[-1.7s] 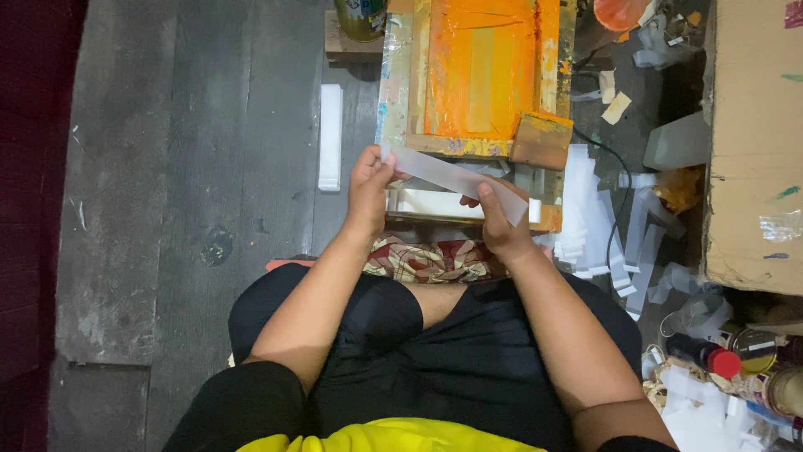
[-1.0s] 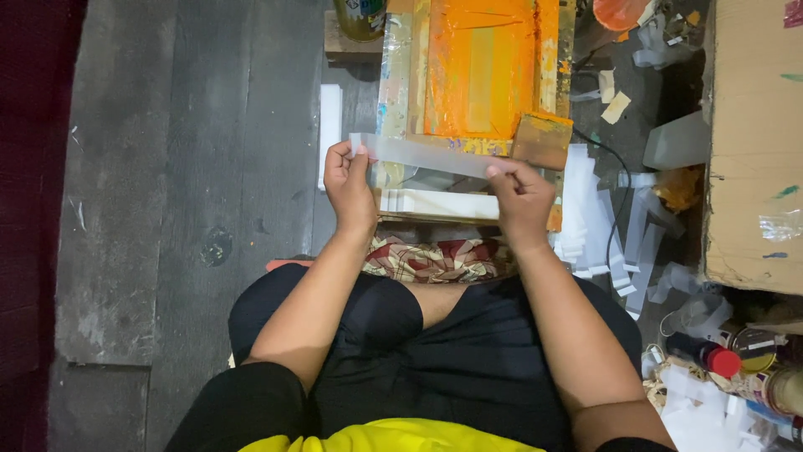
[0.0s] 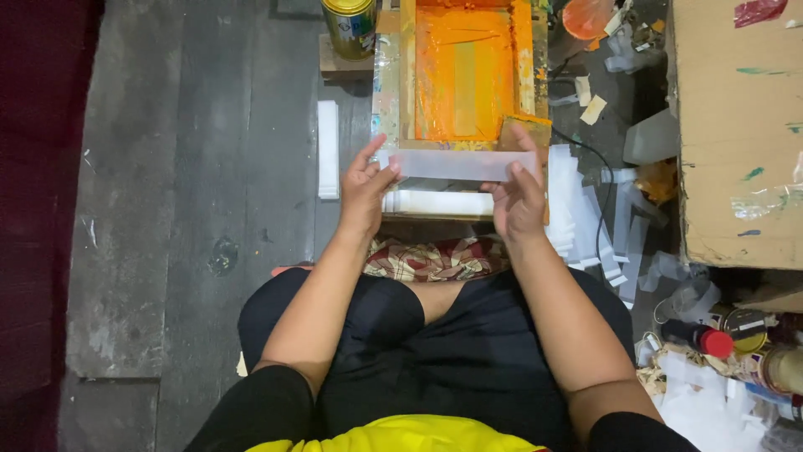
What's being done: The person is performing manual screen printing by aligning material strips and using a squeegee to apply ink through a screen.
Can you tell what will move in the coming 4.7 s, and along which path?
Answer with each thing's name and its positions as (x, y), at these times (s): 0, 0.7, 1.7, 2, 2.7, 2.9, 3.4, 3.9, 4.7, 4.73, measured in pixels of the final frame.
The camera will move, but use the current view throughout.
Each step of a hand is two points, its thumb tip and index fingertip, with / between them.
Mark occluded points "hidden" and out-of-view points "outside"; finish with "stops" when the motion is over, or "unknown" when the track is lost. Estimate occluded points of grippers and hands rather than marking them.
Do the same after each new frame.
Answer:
translucent white strip: (457, 164) (485, 200) (466, 226) (456, 224) (445, 220) (449, 220) (448, 224) (442, 204) (446, 146) (445, 148)
wooden squeegee: (526, 136) (526, 136) (526, 136) (526, 136) (526, 136) (520, 129) (523, 133) (543, 118) (556, 95) (556, 94)
wooden printing screen with orange ink: (465, 72) (465, 72) (465, 72) (465, 72) (465, 72) (468, 67) (471, 69) (478, 63) (478, 51) (478, 51)
left hand: (398, 166)/(382, 139) (443, 215)/(440, 209) (427, 281)/(443, 262) (434, 261)/(443, 249) (429, 249)/(446, 225) (431, 252)/(449, 229) (435, 252)/(451, 232) (438, 232)/(450, 209) (449, 191)/(441, 168) (449, 192)/(439, 174)
right hand: (517, 159)/(516, 125) (447, 198)/(435, 190) (490, 171)/(488, 161) (490, 166)/(486, 161) (487, 157)/(501, 105) (487, 160)/(490, 106) (488, 157)/(489, 118) (495, 144)/(495, 130) (493, 120)/(501, 103) (493, 120)/(501, 103)

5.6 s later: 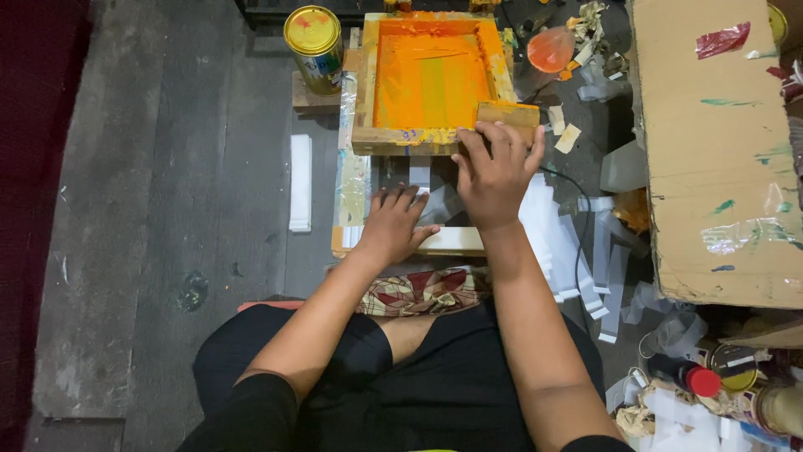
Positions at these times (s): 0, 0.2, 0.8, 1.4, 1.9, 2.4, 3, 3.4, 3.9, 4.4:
wooden squeegee: (507, 122) (505, 124) (495, 146) (481, 164) (484, 173) (442, 123) (447, 155) (444, 120) (438, 145) (438, 157)
wooden printing screen with orange ink: (433, 82) (432, 83) (432, 95) (427, 105) stops
left hand: (437, 229)/(425, 195) (436, 230)/(425, 196) (420, 207)/(406, 202) (383, 198)/(351, 178) (389, 206)/(355, 180) (392, 212)/(356, 180) (387, 208)/(353, 183) stops
right hand: (454, 152)/(459, 133) (448, 153)/(464, 131) (454, 187)/(464, 137) (455, 189)/(458, 139) (470, 182)/(459, 174) (436, 136)/(421, 121) (438, 157)/(429, 161) (432, 135)/(423, 115) (434, 160)/(419, 144) (430, 157)/(426, 161)

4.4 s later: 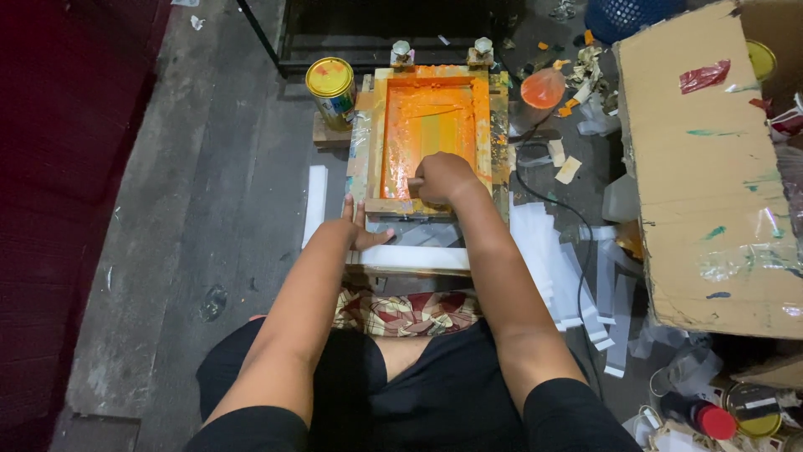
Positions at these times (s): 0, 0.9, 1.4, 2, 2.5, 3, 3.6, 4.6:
wooden squeegee: (430, 187) (426, 186) (422, 162) (432, 169) (425, 164) (430, 165) (425, 176) (432, 170)
right hand: (428, 186)/(425, 190) (435, 193)/(423, 181) (428, 169)/(427, 171) (437, 177)/(420, 157) (429, 168)/(431, 174) (432, 176)/(419, 153) (433, 186)/(415, 176) (431, 180)/(420, 158)

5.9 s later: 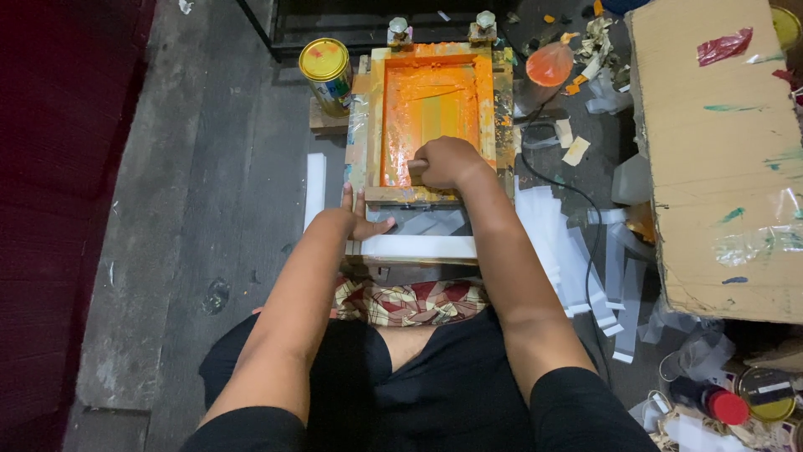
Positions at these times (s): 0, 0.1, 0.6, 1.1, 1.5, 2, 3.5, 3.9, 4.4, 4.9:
wooden squeegee: (430, 171) (431, 170) (431, 161) (435, 143) (432, 159) (428, 170) (428, 152) (433, 162) (427, 183) (433, 141)
right hand: (436, 173)/(419, 166) (435, 175)/(415, 165) (437, 168)/(422, 160) (434, 154)/(425, 134) (434, 170)/(424, 153) (437, 180)/(417, 170) (429, 160)/(415, 139) (437, 175)/(420, 153) (430, 197)/(413, 179) (434, 156)/(417, 138)

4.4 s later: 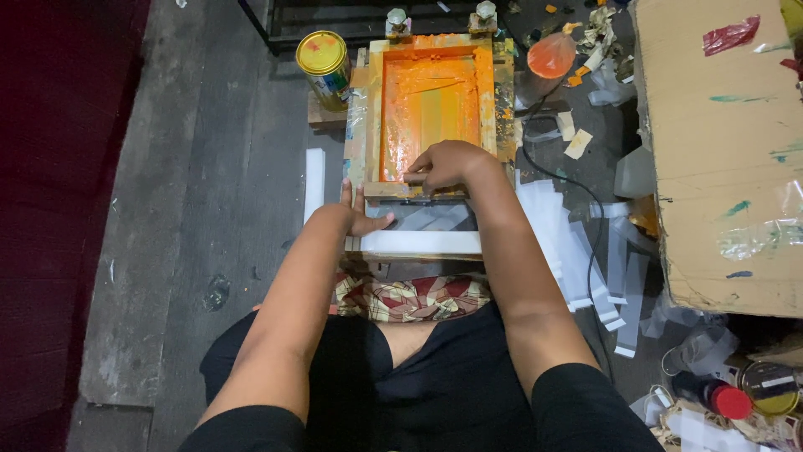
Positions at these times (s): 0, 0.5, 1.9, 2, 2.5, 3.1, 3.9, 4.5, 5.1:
wooden squeegee: (428, 178) (434, 136) (439, 161) (438, 160) (429, 146) (436, 169) (432, 170) (438, 142) (435, 141)
right hand: (431, 193)/(414, 175) (435, 151)/(417, 133) (436, 177)/(428, 152) (435, 177)/(426, 150) (421, 154)/(421, 133) (449, 171)/(422, 160) (443, 183)/(417, 172) (442, 153)/(422, 133) (435, 147)/(417, 132)

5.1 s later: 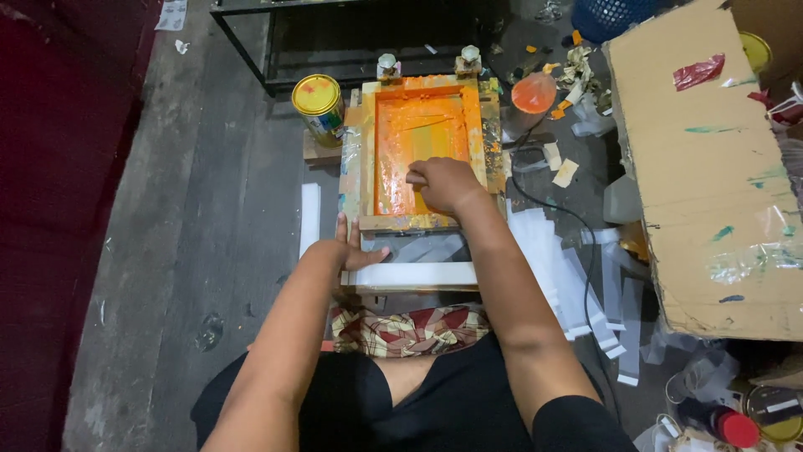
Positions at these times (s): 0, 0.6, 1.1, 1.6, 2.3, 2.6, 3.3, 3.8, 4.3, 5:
translucent white strip: hidden hidden hidden hidden hidden (417, 241) (417, 230) (416, 237) (404, 264) (373, 394)
wooden squeegee: (428, 178) (428, 196) (498, 205) (473, 209) (472, 211) (474, 209) (466, 192) (461, 192) (464, 201) (458, 221)
wooden printing screen with orange ink: (422, 154) (422, 154) (422, 154) (421, 157) (423, 157) (422, 158) (417, 152) (413, 152) (413, 156) (408, 169)
left hand: (386, 251)/(356, 223) (390, 247)/(360, 218) (388, 248)/(358, 215) (386, 251)/(355, 219) (383, 248)/(351, 218) (382, 256)/(352, 224) (403, 241)/(409, 219) (408, 249)/(404, 230) (388, 276)/(397, 263) (311, 380)/(313, 375)
right hand: (428, 185)/(410, 170) (439, 206)/(412, 194) (501, 228)/(488, 191) (463, 230)/(458, 198) (458, 231)/(452, 196) (454, 229)/(451, 195) (442, 212)/(464, 177) (436, 213)/(461, 175) (439, 225)/(460, 179) (405, 250)/(412, 215)

